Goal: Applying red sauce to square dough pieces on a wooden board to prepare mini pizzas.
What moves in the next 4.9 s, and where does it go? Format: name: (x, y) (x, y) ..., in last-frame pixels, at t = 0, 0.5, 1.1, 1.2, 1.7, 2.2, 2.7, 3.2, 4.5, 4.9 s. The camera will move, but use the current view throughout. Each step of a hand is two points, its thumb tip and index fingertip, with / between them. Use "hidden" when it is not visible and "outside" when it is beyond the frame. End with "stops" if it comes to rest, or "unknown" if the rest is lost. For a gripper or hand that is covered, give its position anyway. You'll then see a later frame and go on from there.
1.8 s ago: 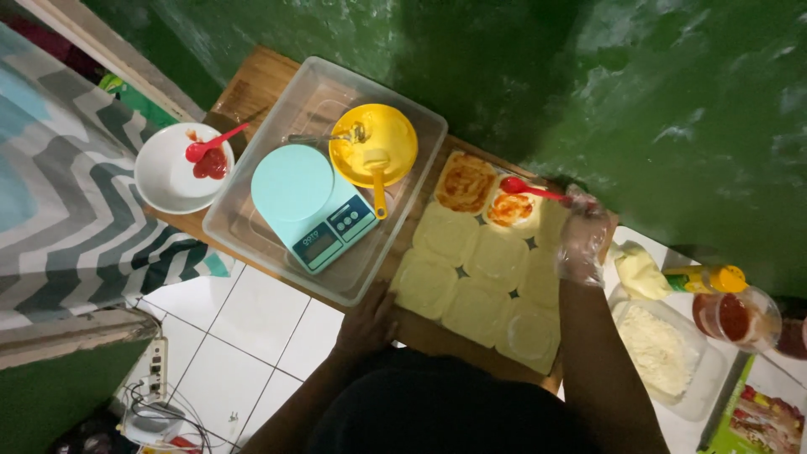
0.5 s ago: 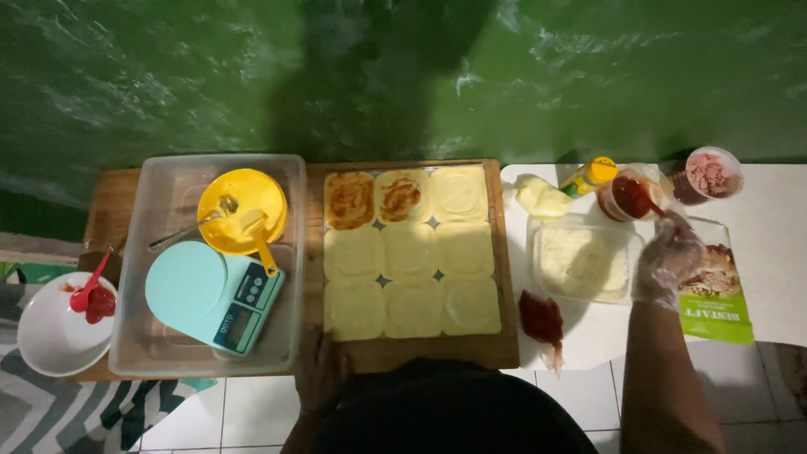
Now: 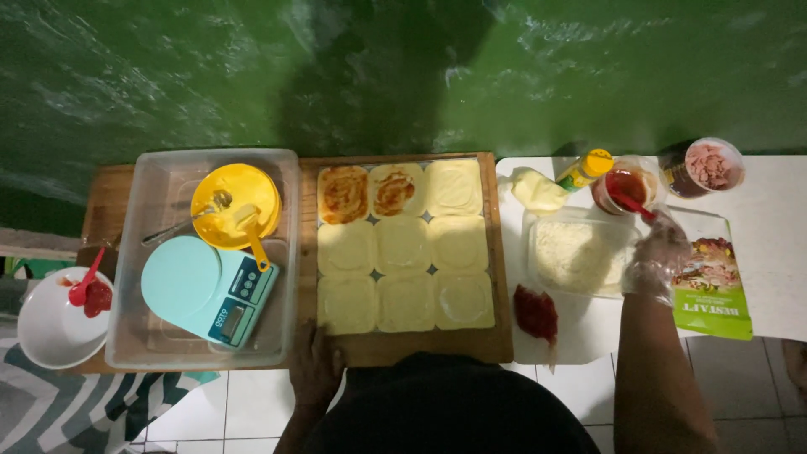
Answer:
red plastic spoon: (636, 206) (654, 203) (436, 194) (423, 192) (432, 185) (434, 185) (447, 188) (445, 177) (441, 196) (544, 262)
left hand: (338, 349)/(320, 326) (340, 349)/(322, 326) (347, 345)/(325, 319) (350, 345)/(326, 318) (350, 342)/(328, 318) (352, 342)/(332, 318) (351, 347)/(331, 321) (353, 343)/(330, 321) (355, 350)/(333, 323) (426, 307)/(423, 289)
right hand: (662, 220)/(654, 210) (685, 232)/(678, 227) (489, 206)/(482, 203) (464, 209)/(459, 206) (479, 190)/(471, 190) (481, 191)/(473, 182) (490, 176)/(483, 180) (491, 159)/(492, 168) (493, 200)/(486, 201) (581, 287)/(573, 282)

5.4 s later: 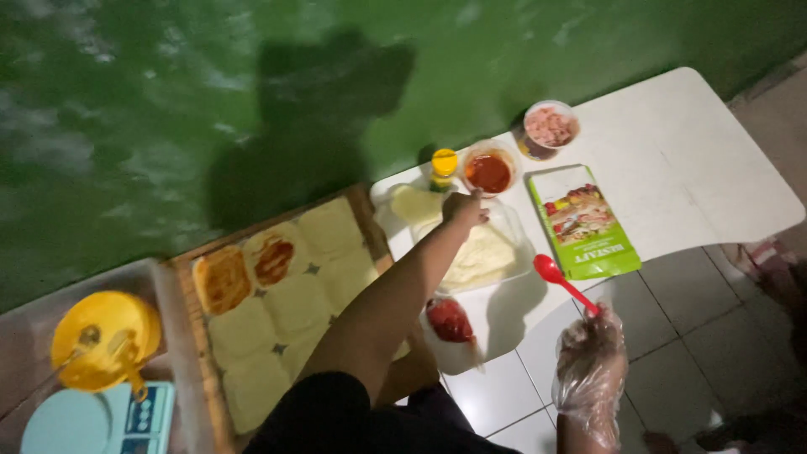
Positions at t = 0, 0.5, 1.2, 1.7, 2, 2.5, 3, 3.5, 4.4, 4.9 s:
red plastic spoon: (565, 284) (590, 280) (646, 243) (364, 224) (337, 217) (320, 223) (346, 207) (321, 230) (321, 249) (348, 238)
clear tub of red sauce: (488, 170) (492, 170) (480, 273) (264, 393) (200, 393) (245, 381) (193, 429) (174, 441) (202, 426) (190, 437)
left hand: (480, 189)/(479, 201) (482, 180)/(479, 189) (462, 277)/(454, 246) (294, 410)/(291, 365) (254, 399)/(254, 364) (285, 399)/(288, 372) (267, 427)/(255, 383) (254, 432)/(243, 382) (266, 425)/(255, 383) (262, 433)/(252, 390)
right hand: (609, 313)/(595, 307) (630, 305)/(621, 300) (696, 305)/(679, 308) (414, 215)/(409, 216) (379, 199)/(380, 203) (353, 201)/(356, 207) (376, 185)/(376, 184) (350, 208)/(350, 207) (350, 219)/(350, 222) (385, 214)/(391, 218)

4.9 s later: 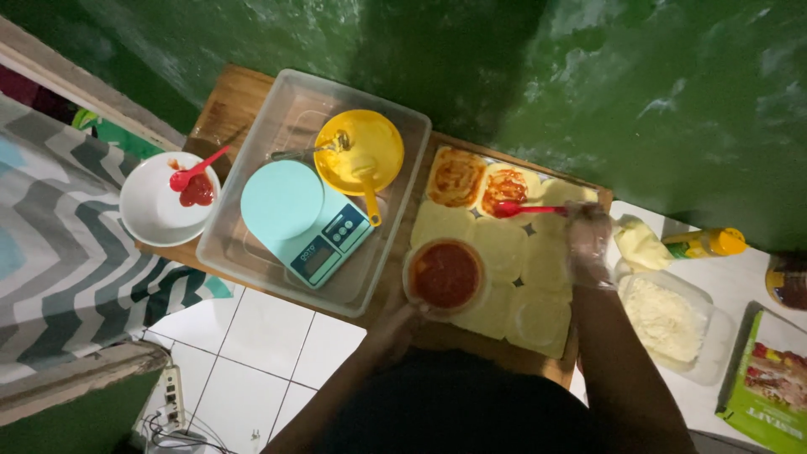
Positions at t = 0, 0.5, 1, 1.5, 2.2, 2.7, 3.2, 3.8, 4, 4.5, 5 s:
red plastic spoon: (526, 209) (552, 206) (544, 192) (539, 191) (541, 187) (532, 187) (535, 174) (507, 168) (530, 176) (512, 203) (504, 208)
clear tub of red sauce: (445, 276) (443, 278) (441, 276) (437, 278) (440, 276) (436, 282) (434, 285) (431, 286) (431, 285) (421, 276) (419, 276)
left hand: (425, 309)/(415, 270) (423, 308)/(415, 265) (421, 309)/(411, 264) (422, 311)/(408, 265) (425, 308)/(412, 263) (416, 313)/(405, 265) (417, 320)/(406, 270) (413, 323)/(404, 271) (415, 319)/(403, 273) (408, 308)/(394, 272) (402, 310)/(388, 270)
right hand: (579, 214)/(579, 220) (597, 196)/(591, 202) (600, 191)/(589, 191) (581, 193)/(576, 200) (605, 188)/(594, 187) (578, 178)/(571, 176) (587, 195)/(572, 197) (571, 183)/(567, 182) (587, 184)/(581, 184) (561, 198)/(553, 203) (563, 201)/(560, 202)

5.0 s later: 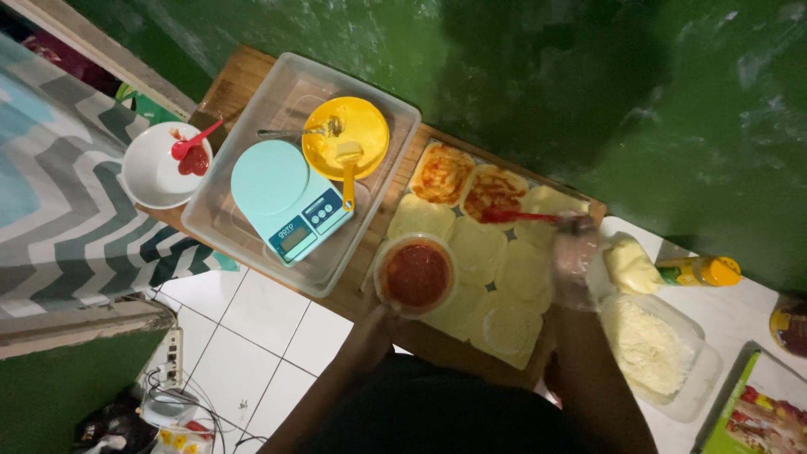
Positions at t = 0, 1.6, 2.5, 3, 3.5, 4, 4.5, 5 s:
red plastic spoon: (517, 216) (533, 194) (532, 184) (536, 189) (550, 201) (537, 224) (533, 225) (545, 201)
clear tub of red sauce: (415, 274) (436, 266) (433, 273) (432, 269) (435, 265) (443, 266) (430, 267) (421, 273)
left hand: (393, 304)/(386, 266) (410, 299)/(415, 279) (410, 305)/(406, 271) (411, 303)/(402, 260) (414, 296)/(405, 258) (419, 297)/(418, 255) (406, 297)/(405, 260) (396, 304)/(389, 259)
right hand: (579, 213)/(576, 215) (607, 202)/(608, 202) (582, 182)/(578, 180) (592, 193)/(588, 193) (602, 206)/(594, 207) (594, 234)/(586, 237) (589, 227)/(582, 229) (596, 197)/(590, 204)

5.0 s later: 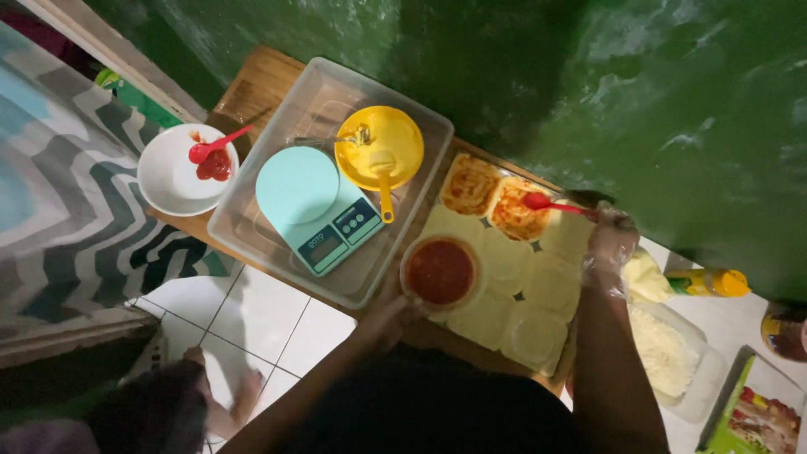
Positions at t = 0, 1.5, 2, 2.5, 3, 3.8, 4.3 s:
red plastic spoon: (555, 206) (508, 216) (502, 232) (517, 219) (540, 220) (548, 286) (533, 306)
clear tub of red sauce: (440, 271) (438, 261) (437, 257) (442, 259) (455, 248) (527, 271) (524, 260)
left hand: (417, 301)/(406, 256) (409, 285)/(408, 247) (407, 282)/(412, 244) (410, 287)/(415, 259) (428, 275)/(429, 245) (500, 294)/(491, 234) (499, 293)/(486, 236)
right hand: (605, 204)/(598, 210) (519, 254)/(521, 245) (524, 272)/(521, 260) (542, 261)/(536, 250) (564, 259)/(557, 250) (574, 296)/(566, 288) (561, 330)/(551, 315)

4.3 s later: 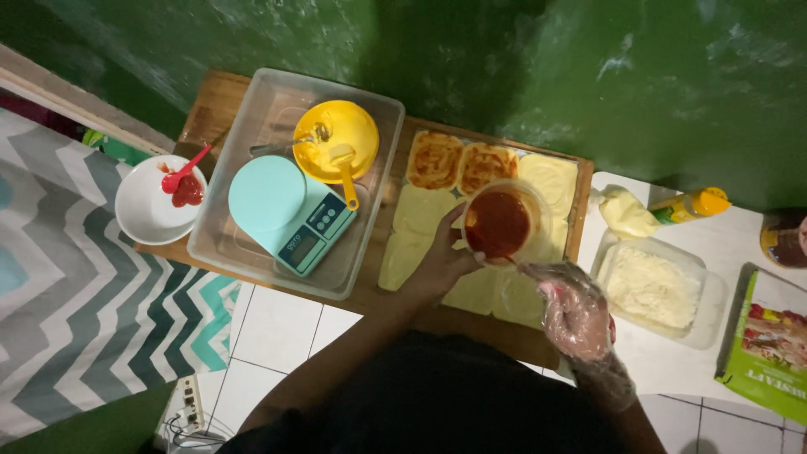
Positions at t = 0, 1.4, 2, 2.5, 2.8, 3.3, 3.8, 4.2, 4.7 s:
red plastic spoon: (514, 262) (523, 234) (531, 223) (554, 189) (565, 188) (561, 182) (545, 190) (546, 186) (557, 195)
clear tub of red sauce: (503, 222) (495, 220) (492, 216) (431, 217) (420, 219) (420, 223) (417, 222) stops
left hand: (484, 259)/(463, 207) (479, 253)/(454, 208) (478, 247)/(453, 207) (418, 249)/(399, 216) (409, 251)/(393, 219) (409, 256)/(392, 221) (405, 253)/(389, 224) stops
right hand: (546, 279)/(533, 267) (558, 243)/(544, 250) (582, 235)/(564, 233) (594, 212)/(585, 206) (602, 213)/(592, 206) (608, 206)/(594, 198) (598, 202)/(584, 199) (605, 197)/(591, 194) (606, 198)/(594, 195)

